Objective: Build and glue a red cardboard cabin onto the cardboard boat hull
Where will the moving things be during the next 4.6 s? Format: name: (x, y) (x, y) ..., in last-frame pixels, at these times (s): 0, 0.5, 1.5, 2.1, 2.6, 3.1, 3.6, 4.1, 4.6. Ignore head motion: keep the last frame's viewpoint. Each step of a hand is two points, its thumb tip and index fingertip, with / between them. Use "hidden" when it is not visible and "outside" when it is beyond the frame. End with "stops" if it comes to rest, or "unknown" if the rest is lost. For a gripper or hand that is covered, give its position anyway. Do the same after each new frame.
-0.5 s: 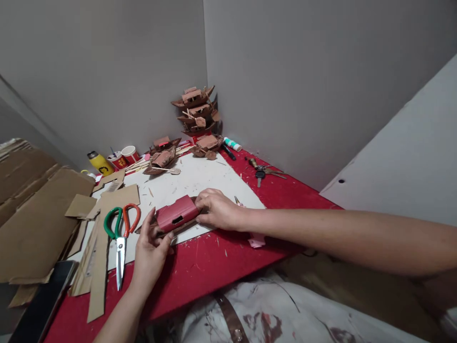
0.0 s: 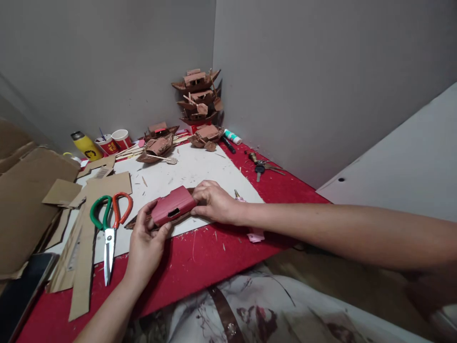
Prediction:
brown cardboard boat hull: (170, 217) (168, 218) (180, 235) (181, 234) (160, 203) (190, 204) (196, 221) (195, 232) (200, 239)
red cardboard cabin piece: (173, 206) (169, 206) (180, 224) (180, 223) (156, 199) (190, 198) (193, 226) (193, 229) (192, 233)
left hand: (173, 221)/(159, 202) (168, 223)/(145, 199) (148, 221)/(143, 208) (163, 219)/(170, 222) (153, 212)/(148, 201) (176, 232)/(165, 201) (176, 198)/(168, 188) (173, 200)/(170, 192) (179, 201)/(180, 202)
right hand: (192, 213)/(192, 211) (199, 202)/(194, 201) (196, 207)/(192, 209) (196, 205)/(190, 207) (191, 190)/(189, 185) (196, 213)/(187, 181) (209, 244)/(182, 193) (200, 208)/(186, 185) (184, 200)/(176, 202)

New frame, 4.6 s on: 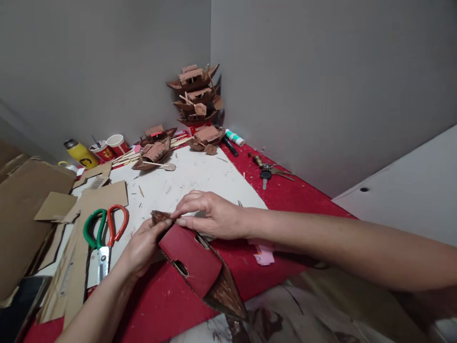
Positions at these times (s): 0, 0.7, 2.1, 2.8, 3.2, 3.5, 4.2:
brown cardboard boat hull: (199, 267) (186, 265) (185, 245) (197, 248) (202, 248) (202, 245) (206, 250)
red cardboard cabin piece: (190, 259) (191, 274) (173, 235) (189, 242) (192, 245) (193, 243) (197, 249)
left hand: (175, 220)/(177, 218) (171, 228)/(180, 219) (154, 217)/(153, 209) (163, 232)/(164, 225) (171, 232)/(173, 238) (173, 231)/(176, 233) (176, 240)/(180, 240)
right hand: (179, 222)/(171, 223) (184, 239)/(173, 240) (207, 233)/(190, 217) (219, 226)/(203, 231) (221, 226)/(206, 232) (226, 227)/(206, 230) (221, 227)/(206, 231)

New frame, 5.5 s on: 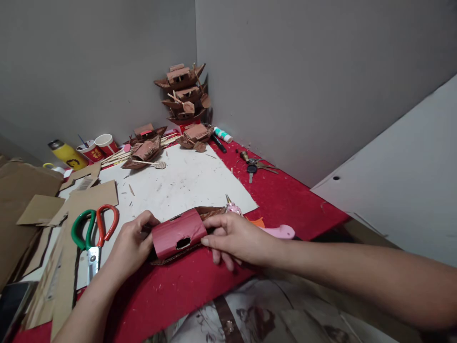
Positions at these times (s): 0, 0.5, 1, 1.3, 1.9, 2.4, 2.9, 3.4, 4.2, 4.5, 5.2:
brown cardboard boat hull: (183, 242) (180, 240) (169, 243) (170, 242) (172, 241) (175, 236) (170, 240) (149, 207) (166, 240) (189, 228) (163, 216)
red cardboard cabin piece: (179, 234) (177, 233) (169, 236) (170, 236) (172, 235) (173, 232) (170, 232) (157, 199) (165, 228) (190, 218) (163, 202)
left hand: (154, 233)/(157, 232) (148, 238)/(145, 227) (152, 265)/(146, 278) (151, 265)/(143, 281) (158, 265)/(152, 263) (159, 262)/(150, 260) (160, 259)/(153, 254) (103, 227)/(111, 205) (151, 202)/(186, 206) (177, 195)/(203, 201) (152, 190)/(176, 192)
right hand: (202, 241)/(192, 237) (198, 243)/(189, 242) (188, 247)/(179, 248) (190, 245)/(182, 247) (194, 244)/(182, 243) (222, 220)/(211, 204) (198, 244)/(166, 199) (168, 235)/(171, 169) (200, 172)/(186, 168) (206, 180)/(190, 174) (214, 151)/(217, 167)

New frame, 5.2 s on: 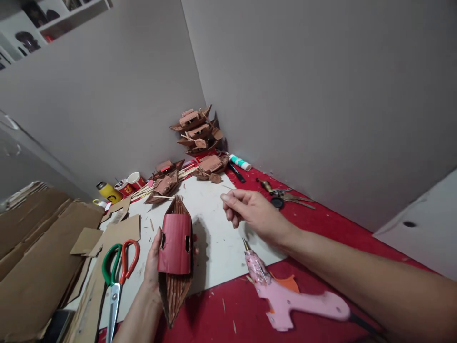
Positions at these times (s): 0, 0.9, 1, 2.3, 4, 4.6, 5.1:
brown cardboard boat hull: (176, 259) (129, 240) (127, 241) (157, 251) (196, 278) (204, 290) (198, 283)
red cardboard cabin piece: (176, 244) (126, 233) (126, 233) (156, 238) (205, 272) (215, 288) (209, 280)
left hand: (166, 231)/(189, 232) (109, 230)/(124, 218) (109, 230)/(120, 219) (150, 231)/(165, 225) unknown
right hand: (217, 197)/(225, 211) (211, 211)/(218, 210) (210, 213)/(217, 212) (210, 222)/(215, 226) (210, 240)/(204, 235) (211, 253)/(222, 262) (211, 252)/(218, 262)

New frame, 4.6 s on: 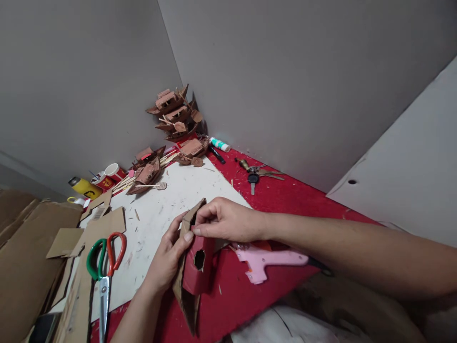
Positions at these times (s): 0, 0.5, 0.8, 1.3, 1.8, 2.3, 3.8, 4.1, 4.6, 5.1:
brown cardboard boat hull: (189, 267) (184, 261) (183, 257) (181, 256) (187, 253) (195, 256) (187, 227) (185, 226) (184, 222) (185, 227)
red cardboard cabin piece: (199, 263) (194, 256) (192, 255) (189, 254) (190, 242) (188, 251) (177, 205) (181, 204) (199, 164) (167, 238)
left hand: (192, 231)/(192, 211) (186, 226)/(184, 208) (185, 225)/(181, 208) (180, 224)/(177, 208) (175, 227)/(178, 219) (178, 245)/(184, 238) (170, 245)/(162, 235) (176, 241)/(175, 246) (180, 247)/(178, 247) (168, 240)/(170, 225)
right hand: (194, 232)/(205, 238) (194, 231)/(201, 239) (194, 232)/(204, 238) (194, 233)/(202, 241) (194, 226)/(195, 232) (190, 233)/(195, 238) (192, 192)/(202, 202) (194, 189)/(206, 199) (210, 157)/(221, 166) (189, 225)/(191, 226)

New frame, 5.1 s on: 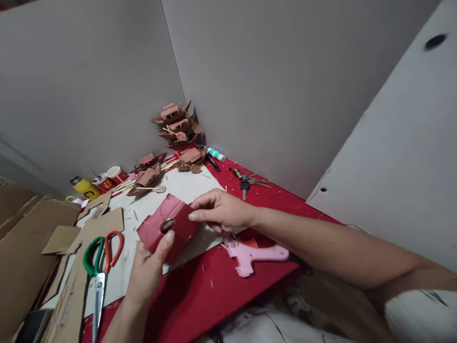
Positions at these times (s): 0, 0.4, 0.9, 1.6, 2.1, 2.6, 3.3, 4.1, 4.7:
red cardboard cabin piece: (169, 229) (132, 223) (78, 241) outside outside (15, 338) (121, 251) (127, 253) (128, 254)
scissors with green and orange handles: (100, 279) (100, 279) (96, 283) (90, 289) (91, 281) (135, 222) (203, 240) (210, 237) (213, 239)
pink hot glue gun: (246, 254) (243, 251) (236, 228) (235, 220) (234, 214) stops
left hand: (170, 230)/(171, 220) (118, 220)/(116, 212) (55, 236)/(46, 231) outside outside outside (96, 254)/(94, 242) (112, 259)/(99, 253) (110, 250)/(113, 238)
right hand: (189, 216)/(190, 219) (254, 249)/(243, 228) (246, 238)/(239, 222) (99, 277)/(95, 276) (106, 274)/(98, 263) (139, 247)/(152, 229) (212, 273)/(225, 254) (221, 270)/(235, 256) (226, 270)/(234, 257)

